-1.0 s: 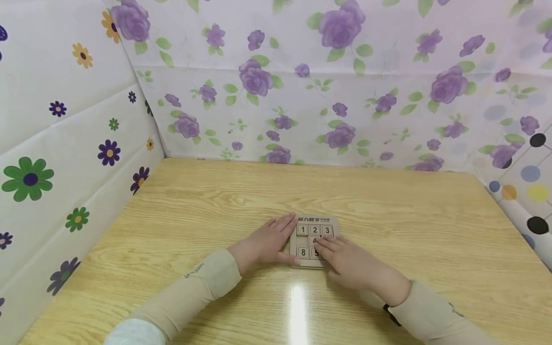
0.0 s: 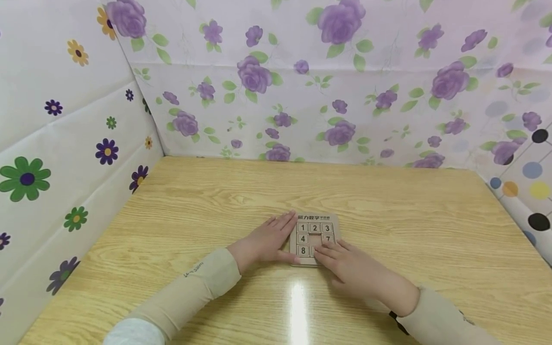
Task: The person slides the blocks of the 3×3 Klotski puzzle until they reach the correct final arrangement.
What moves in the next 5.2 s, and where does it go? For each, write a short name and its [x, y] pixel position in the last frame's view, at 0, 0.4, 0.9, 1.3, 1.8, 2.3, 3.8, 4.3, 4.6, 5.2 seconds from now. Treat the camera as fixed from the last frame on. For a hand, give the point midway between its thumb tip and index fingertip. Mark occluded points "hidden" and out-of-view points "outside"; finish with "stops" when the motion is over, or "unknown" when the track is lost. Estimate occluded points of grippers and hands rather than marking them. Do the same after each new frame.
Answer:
wooden tile numbered 5: [315, 251] [315, 242] [316, 239] [316, 239] [316, 239] [316, 239] [327, 239] stops
wooden tile numbered 6: hidden hidden [328, 251] [320, 252] [316, 251] [316, 251] [316, 251] [316, 243] stops

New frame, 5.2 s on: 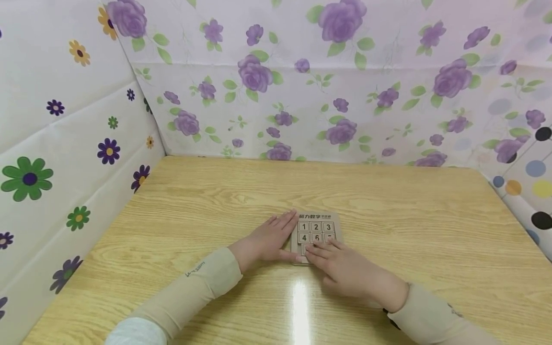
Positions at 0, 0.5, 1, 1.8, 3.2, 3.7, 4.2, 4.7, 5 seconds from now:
wooden tile numbered 8: [307, 249] [316, 250] [316, 251] [315, 252] [315, 249] [316, 241] stops
wooden tile numbered 4: [304, 238] [304, 238] [303, 238] [304, 250] stops
wooden tile numbered 6: [317, 238] [317, 238] [317, 238] [316, 238] [304, 238] stops
right hand: [310, 261] [320, 259] [309, 248] [316, 253] [318, 256] [318, 251] [325, 253] [332, 262] [324, 262]

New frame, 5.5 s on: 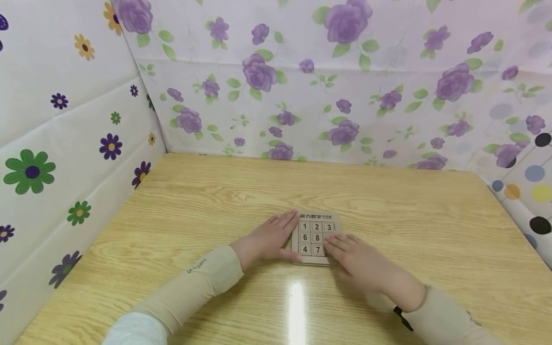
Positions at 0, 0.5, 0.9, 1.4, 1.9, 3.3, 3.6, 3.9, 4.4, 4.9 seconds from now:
wooden tile numbered 8: [317, 238] [317, 238] [317, 238] [317, 238] hidden hidden hidden hidden [330, 239] [330, 239]
wooden tile numbered 5: [329, 239] [329, 241] [330, 250] [329, 250] hidden hidden hidden hidden hidden hidden
wooden tile numbered 6: [305, 238] [305, 238] [305, 238] [305, 238] [305, 238] [305, 238] [307, 238] [316, 238] stops

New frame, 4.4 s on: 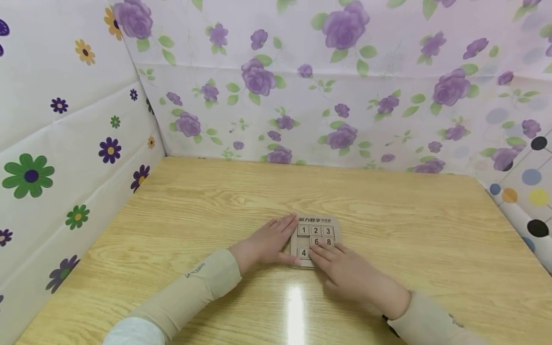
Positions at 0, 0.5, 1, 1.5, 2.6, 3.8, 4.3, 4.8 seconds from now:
wooden tile numbered 4: [304, 253] [304, 251] [304, 241] stops
wooden tile numbered 6: [317, 241] [317, 241] [317, 241] [317, 241] [317, 241] [316, 242] [317, 253] [317, 254]
wooden tile numbered 7: hidden hidden hidden [317, 254] [304, 253] stops
right hand: [312, 261] [306, 260] [309, 255] [321, 263] [315, 264] [322, 253] [321, 265] [325, 255]

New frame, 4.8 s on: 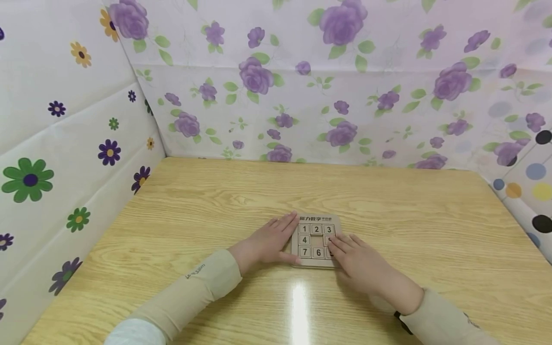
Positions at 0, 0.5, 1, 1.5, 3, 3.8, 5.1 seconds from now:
wooden tile numbered 8: [329, 241] [317, 240] [317, 240] [317, 240] [317, 240] [318, 251] [317, 252]
wooden tile numbered 5: [330, 254] [330, 251] [329, 248] [329, 245] [330, 240] [330, 240] [317, 241]

